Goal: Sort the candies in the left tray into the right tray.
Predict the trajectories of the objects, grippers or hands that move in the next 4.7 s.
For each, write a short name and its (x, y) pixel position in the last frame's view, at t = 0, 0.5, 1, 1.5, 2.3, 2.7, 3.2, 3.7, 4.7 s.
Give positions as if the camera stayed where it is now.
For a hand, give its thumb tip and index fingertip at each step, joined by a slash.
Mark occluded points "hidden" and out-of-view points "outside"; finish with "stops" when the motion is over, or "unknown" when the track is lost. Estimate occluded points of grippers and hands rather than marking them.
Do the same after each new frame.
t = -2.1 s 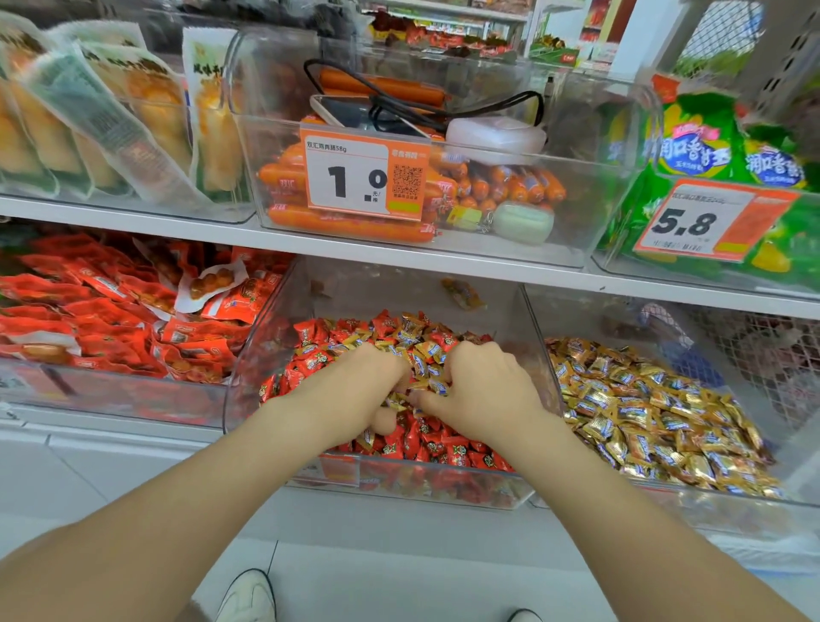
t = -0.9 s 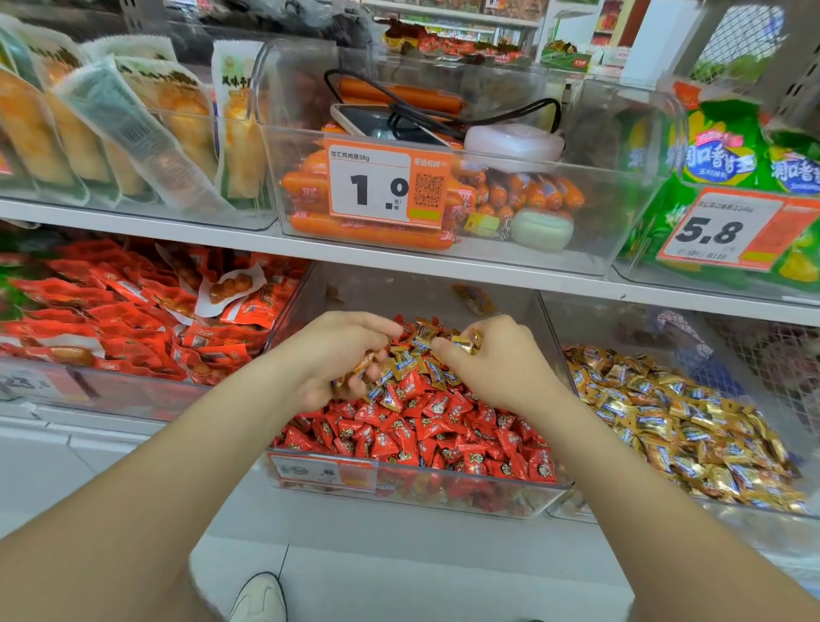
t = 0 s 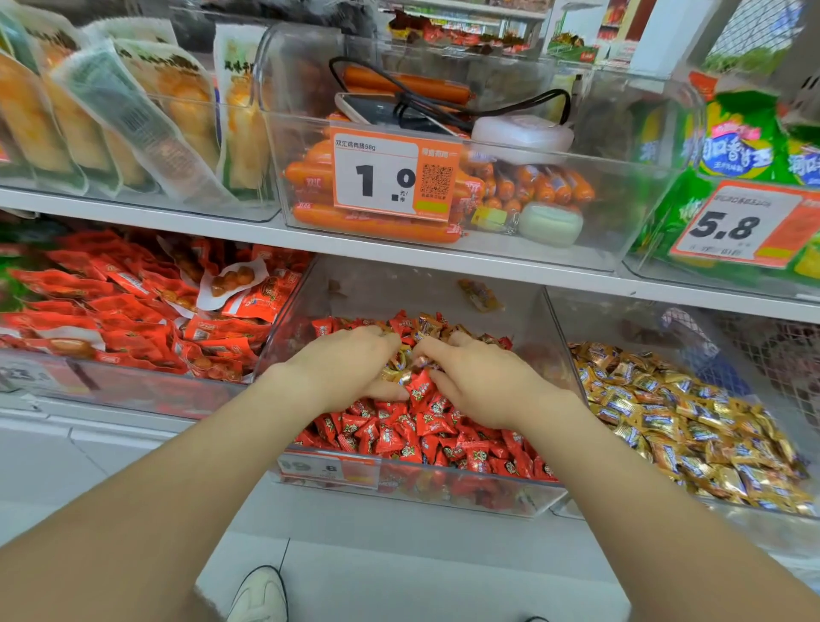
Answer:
bunch of gold-wrapped candies: (395, 365) (398, 336) (570, 391) hidden hidden hidden hidden hidden hidden
bunch of gold-wrapped candies: (423, 359) (485, 343) hidden hidden hidden hidden hidden hidden hidden
bunch of gold-wrapped candies: hidden hidden hidden hidden (401, 370) (394, 371) (374, 349) (367, 369) hidden
bunch of gold-wrapped candies: hidden hidden hidden hidden (457, 386) (446, 363) (440, 336) (417, 341) (486, 342)
left hand: (408, 398)/(382, 365) (422, 340)/(400, 354) (600, 393)/(588, 407) (664, 431)/(638, 402) (385, 390)/(416, 357) (399, 402)/(401, 371) (361, 333)/(378, 336) (359, 342)/(363, 351) (393, 357)/(426, 339)
right hand: (431, 370)/(416, 352) (464, 329)/(461, 326) (644, 390)/(648, 371) (684, 403)/(683, 373) (466, 393)/(451, 380) (440, 376)/(430, 359) (455, 334)/(442, 325) (409, 349)/(414, 330) (481, 346)/(503, 360)

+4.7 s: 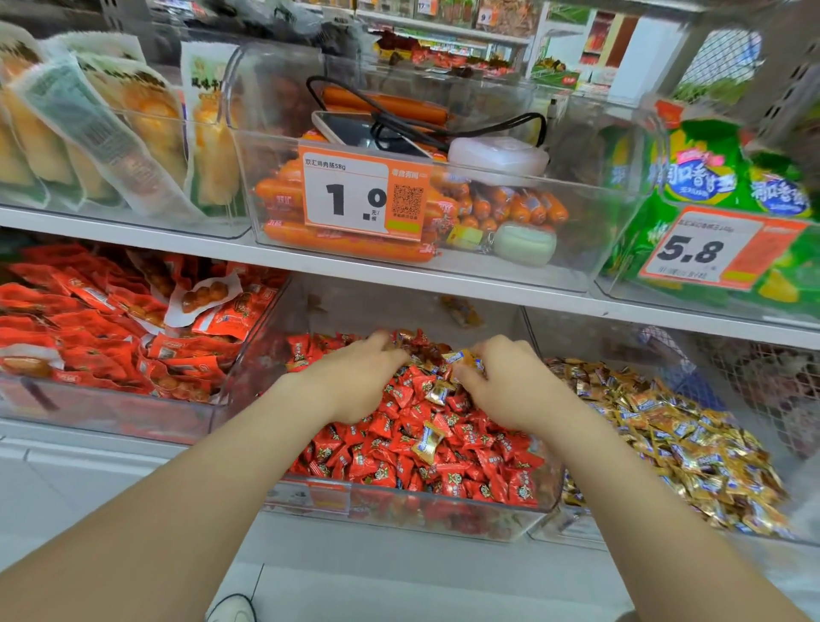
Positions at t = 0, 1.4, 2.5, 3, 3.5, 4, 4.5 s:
bunch of gold-wrapped candies: hidden hidden (393, 370) (501, 394) hidden hidden hidden
left hand: (369, 375)/(404, 356) (455, 450)/(406, 436) (428, 372)/(407, 389) (528, 416)/(540, 417) (670, 475)/(659, 416) (364, 361)/(396, 364) (346, 380)/(382, 343)
right hand: (458, 365)/(480, 379) (454, 362)/(461, 385) (463, 338)/(475, 370) (608, 430)/(598, 412) (710, 413)/(695, 407) (481, 390)/(450, 382) (394, 378)/(387, 386)

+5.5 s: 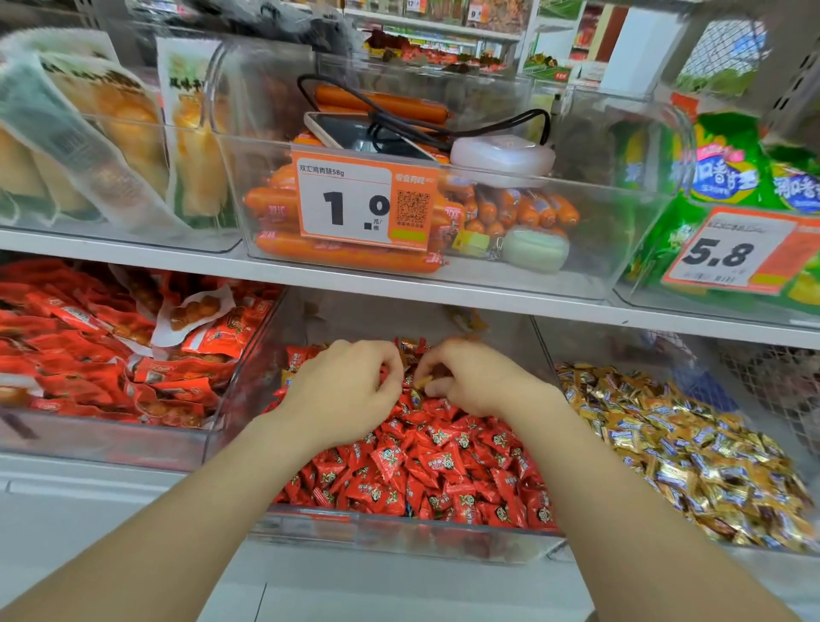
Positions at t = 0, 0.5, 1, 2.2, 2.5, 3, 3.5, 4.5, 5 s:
bunch of gold-wrapped candies: (424, 380) (456, 362) (487, 388) (454, 389) (446, 389) (491, 354) (478, 362) (451, 380) hidden
few gold-wrapped candies: hidden hidden hidden (427, 358) (408, 364) hidden hidden hidden hidden
left hand: (396, 370)/(396, 381) (426, 411)/(422, 405) (421, 376)/(420, 390) (444, 362)/(423, 372) (433, 372)/(419, 384) (372, 337)/(368, 371) (414, 367)/(404, 343) (417, 365)/(399, 379) unknown
right hand: (426, 390)/(416, 379) (454, 362)/(452, 347) (482, 363)/(482, 377) (500, 356)/(477, 367) (433, 380)/(434, 382) (457, 351)/(472, 371) (464, 362)/(445, 343) (438, 355)/(437, 359) (607, 382)/(599, 379)

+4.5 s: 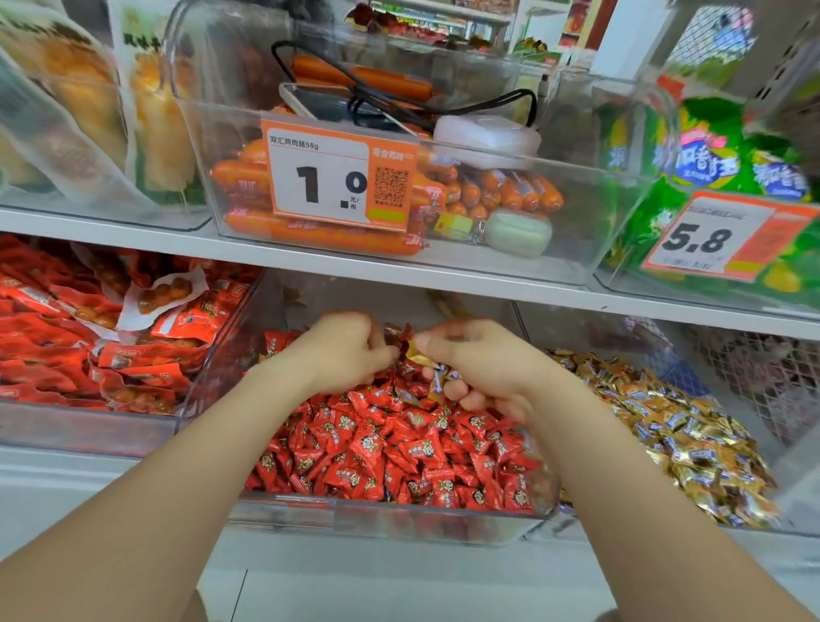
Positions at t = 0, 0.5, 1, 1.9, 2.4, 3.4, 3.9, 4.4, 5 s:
right hand: (418, 341)/(417, 345) (585, 367)/(577, 365) (624, 379)/(598, 372) (595, 381)/(573, 384) (542, 365)/(526, 370) (409, 448)/(398, 370) (479, 395)/(472, 379) (421, 393)/(406, 352) (406, 385)/(410, 363)

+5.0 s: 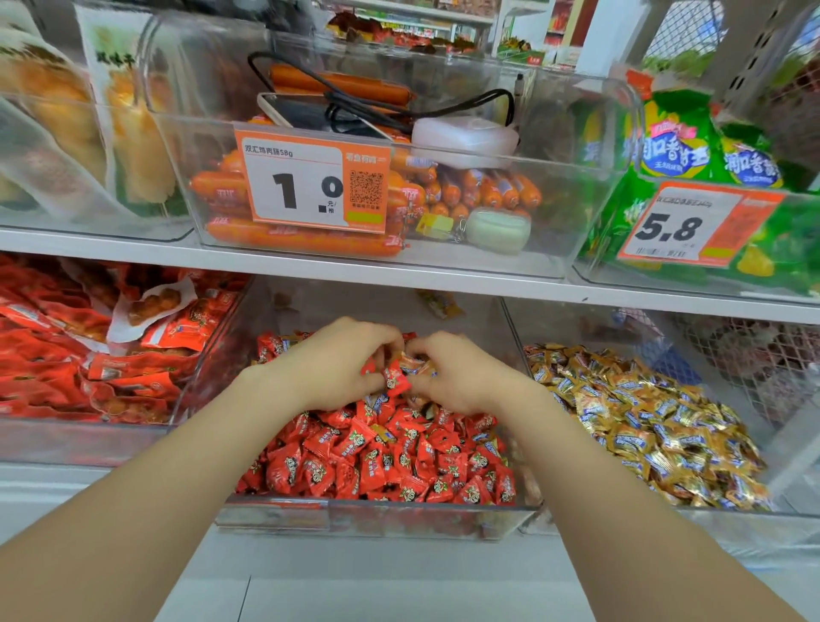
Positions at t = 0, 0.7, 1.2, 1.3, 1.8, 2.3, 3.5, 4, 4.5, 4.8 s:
bunch of gold-wrapped candies: (415, 365) (428, 365) (429, 369) (426, 380) (405, 406) (416, 387) (392, 338) (381, 369) (384, 349) (400, 348)
bunch of gold-wrapped candies: hidden hidden hidden (348, 381) (302, 367) hidden (312, 329) (320, 346) (327, 362) (323, 360)
left hand: (384, 379)/(399, 355) (365, 377)/(374, 375) (331, 383)/(367, 387) (325, 370)/(368, 377) (296, 374)/(308, 365) (307, 386)/(307, 370) (316, 333)/(324, 337) (331, 366)/(321, 355) (327, 372)/(326, 365) (319, 314)/(303, 338)
right hand: (397, 384)/(402, 363) (419, 351)/(394, 341) (399, 343)/(391, 358) (393, 360)/(386, 362) (370, 415)/(392, 430) (396, 349)/(421, 385) (368, 344)/(364, 357) (357, 377)/(363, 385) (381, 342)/(379, 347) (389, 351)/(374, 357)

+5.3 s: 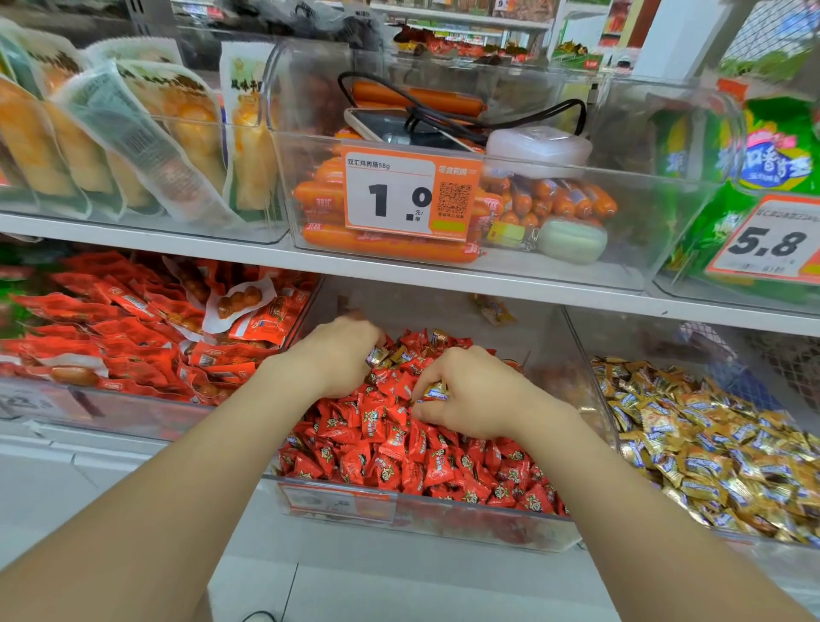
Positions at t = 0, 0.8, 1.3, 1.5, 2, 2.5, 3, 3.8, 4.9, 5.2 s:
bunch of gold-wrapped candies: (434, 392) (470, 363) (587, 387) (689, 370) hidden hidden hidden hidden hidden hidden
bunch of gold-wrapped candies: (378, 355) (400, 340) (512, 395) (531, 386) (602, 401) hidden hidden hidden hidden hidden
left hand: (359, 363)/(383, 344) (412, 341)/(397, 350) (545, 377)/(538, 399) (530, 361)/(532, 372) (597, 369)/(602, 373) (762, 470)/(697, 440) (484, 460)/(415, 427) (435, 492)/(358, 366) (440, 493)/(358, 446) (434, 520)/(391, 451)
right hand: (408, 406)/(410, 396) (448, 322)/(459, 356) (556, 359)/(554, 385) (658, 361)/(657, 392) (654, 409)/(661, 379) (801, 362)/(764, 417) (608, 411)/(578, 407) (496, 497)/(513, 404) (501, 461)/(502, 455) (491, 476)/(477, 461)

